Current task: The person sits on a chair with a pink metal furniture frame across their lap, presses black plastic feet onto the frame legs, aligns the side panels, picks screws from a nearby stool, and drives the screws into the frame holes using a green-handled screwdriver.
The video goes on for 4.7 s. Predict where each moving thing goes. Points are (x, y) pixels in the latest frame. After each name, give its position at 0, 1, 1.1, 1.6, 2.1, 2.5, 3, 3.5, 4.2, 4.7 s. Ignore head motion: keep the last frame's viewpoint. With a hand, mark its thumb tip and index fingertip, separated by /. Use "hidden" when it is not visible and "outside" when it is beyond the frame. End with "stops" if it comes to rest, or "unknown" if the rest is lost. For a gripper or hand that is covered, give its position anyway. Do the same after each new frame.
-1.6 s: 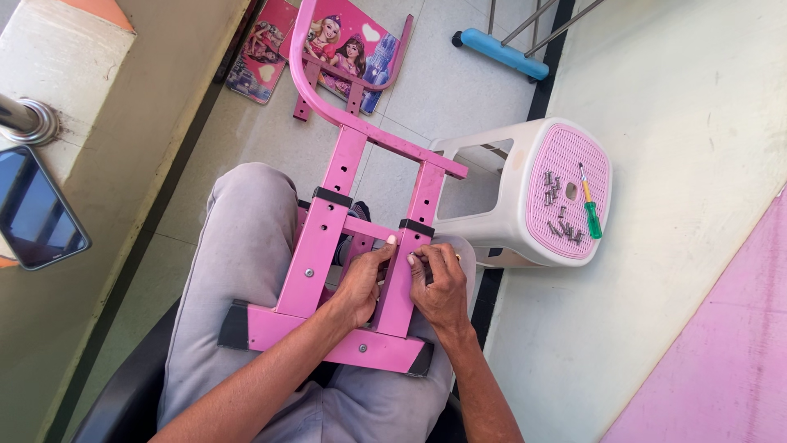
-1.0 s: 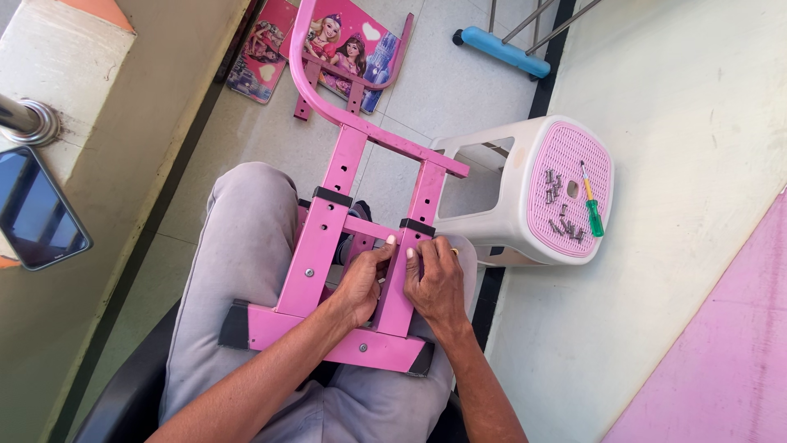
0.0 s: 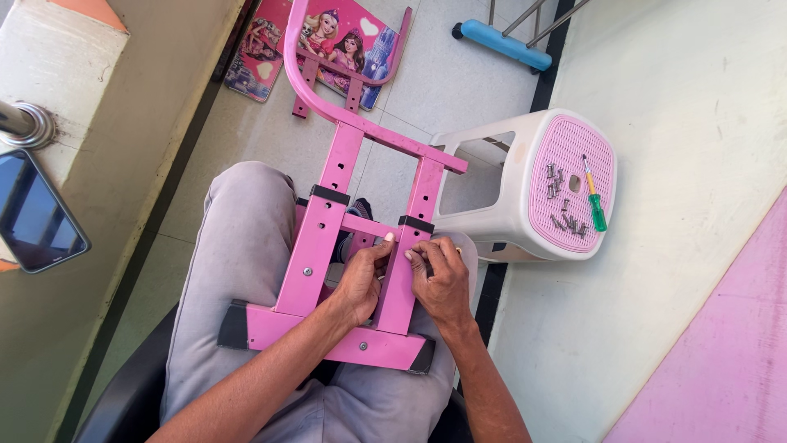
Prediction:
green-handled screwdriver: (594, 198) (594, 198) (594, 198) (590, 202) (689, 168) (512, 281) (470, 265) (472, 259) (467, 265) (461, 269)
right hand: (406, 255)/(413, 247) (424, 248)/(436, 239) (492, 234)/(498, 226) (593, 224)/(597, 213) (707, 201)/(714, 198) (534, 289)/(541, 262) (481, 279)/(491, 256) (479, 261)/(506, 239) (483, 270)/(497, 250) (485, 285)/(487, 260)

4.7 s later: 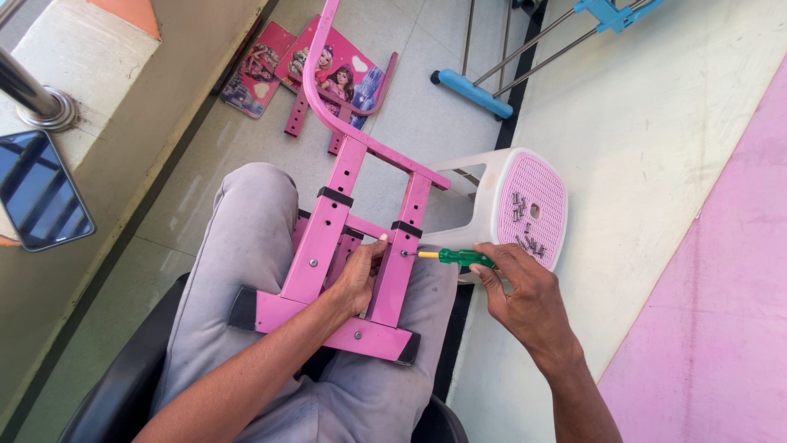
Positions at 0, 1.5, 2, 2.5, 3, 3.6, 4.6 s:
right hand: (472, 270)/(474, 249) (473, 262)/(482, 240) (472, 263)/(479, 240) (472, 260)/(471, 238) (483, 261)/(476, 236) (477, 255)/(481, 234) (472, 247)/(487, 237)

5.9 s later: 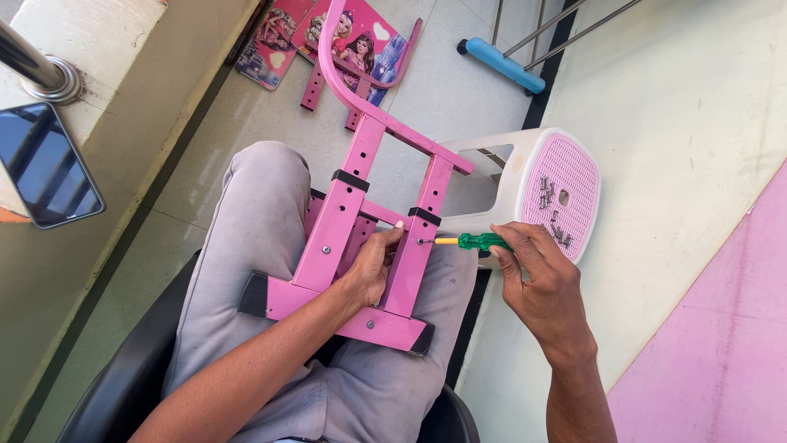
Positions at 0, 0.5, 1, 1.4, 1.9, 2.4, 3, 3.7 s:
right hand: (490, 252)/(491, 227) (484, 255)/(494, 229) (492, 259)/(484, 230) (490, 257)/(498, 230) (485, 248)/(506, 237) (488, 253)/(500, 229) (494, 249)/(496, 223) (480, 252)/(495, 229)

